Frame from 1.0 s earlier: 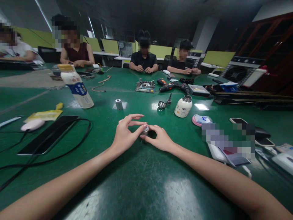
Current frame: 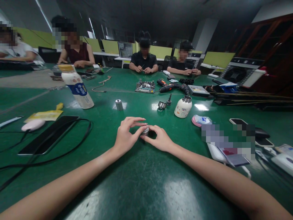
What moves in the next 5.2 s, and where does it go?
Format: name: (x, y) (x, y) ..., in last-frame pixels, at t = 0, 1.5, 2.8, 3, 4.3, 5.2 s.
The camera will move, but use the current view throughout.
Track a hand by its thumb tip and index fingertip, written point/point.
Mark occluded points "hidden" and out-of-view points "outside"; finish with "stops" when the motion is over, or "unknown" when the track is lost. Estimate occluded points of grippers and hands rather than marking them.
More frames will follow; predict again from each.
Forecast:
left hand: (145, 126)/(144, 121) (138, 122)/(136, 121) (141, 122)/(138, 119) (136, 122)/(133, 117) (141, 122)/(137, 117) (135, 118)/(130, 113)

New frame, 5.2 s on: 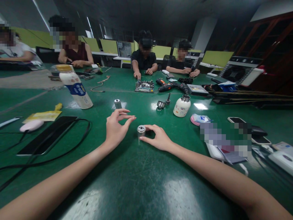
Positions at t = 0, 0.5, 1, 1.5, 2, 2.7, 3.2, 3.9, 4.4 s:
left hand: (134, 117)/(129, 113) (133, 122)/(129, 117) (141, 123)/(139, 116) (142, 127)/(141, 116) (146, 137)/(142, 123) (146, 136)/(141, 122) (145, 136)/(142, 123) (146, 136)/(143, 124) (144, 135)/(142, 127)
right hand: (140, 139)/(139, 128) (139, 140)/(140, 130) (139, 140)/(140, 129) (141, 137)/(140, 124) (144, 130)/(140, 129) (151, 126)/(150, 126) (150, 125)/(150, 120) (140, 127)/(142, 122) (139, 127)/(142, 125)

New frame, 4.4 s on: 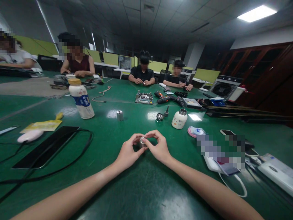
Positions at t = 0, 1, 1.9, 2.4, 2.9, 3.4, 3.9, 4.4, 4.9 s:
left hand: (147, 147)/(145, 138) (148, 147)/(145, 135) (148, 148)/(143, 134) (145, 145)/(141, 134) (146, 145)/(143, 137) stops
right hand: (143, 139)/(145, 137) (147, 140)/(150, 136) (145, 134)/(149, 131) (151, 134)/(154, 131) (146, 135)/(149, 132) (143, 136)/(145, 134) (146, 134)/(146, 132) (143, 137)/(146, 132) (149, 132)/(153, 130)

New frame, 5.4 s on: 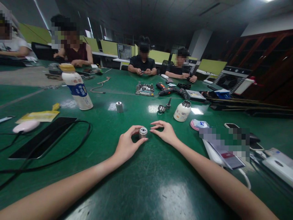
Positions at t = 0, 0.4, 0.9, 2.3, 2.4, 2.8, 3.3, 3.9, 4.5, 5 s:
right hand: (150, 131)/(151, 125) (144, 128)/(145, 123) (146, 126)/(144, 126) (143, 128)/(148, 125) (146, 125)/(152, 123) (148, 132)/(152, 126) (146, 128)/(148, 126) (149, 124)/(150, 122) (142, 130)/(145, 127) (150, 131)/(153, 121)

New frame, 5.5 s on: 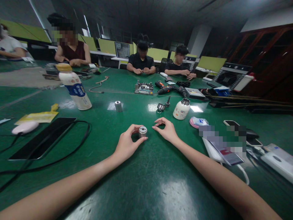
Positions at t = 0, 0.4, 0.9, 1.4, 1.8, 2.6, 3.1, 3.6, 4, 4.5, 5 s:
right hand: (152, 127)/(155, 123) (146, 125)/(150, 120) (142, 127)/(145, 124) (149, 120)/(148, 121) (142, 128)/(146, 123) (149, 128)/(153, 123) (142, 127)/(146, 123) (143, 128)/(143, 123) (142, 128)/(145, 126) (150, 126)/(152, 121) (148, 123)/(150, 120)

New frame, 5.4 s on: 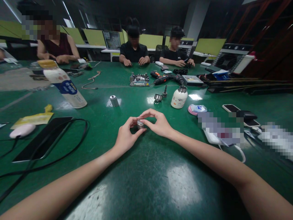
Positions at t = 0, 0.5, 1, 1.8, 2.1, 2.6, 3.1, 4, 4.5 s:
right hand: (139, 121)/(140, 118) (139, 121)/(142, 115) (149, 116)/(152, 111) (139, 120)/(141, 115) (143, 113)/(147, 112) (148, 113)/(151, 110) (143, 115)/(147, 110) (145, 112)/(148, 108) (145, 114)/(147, 114)

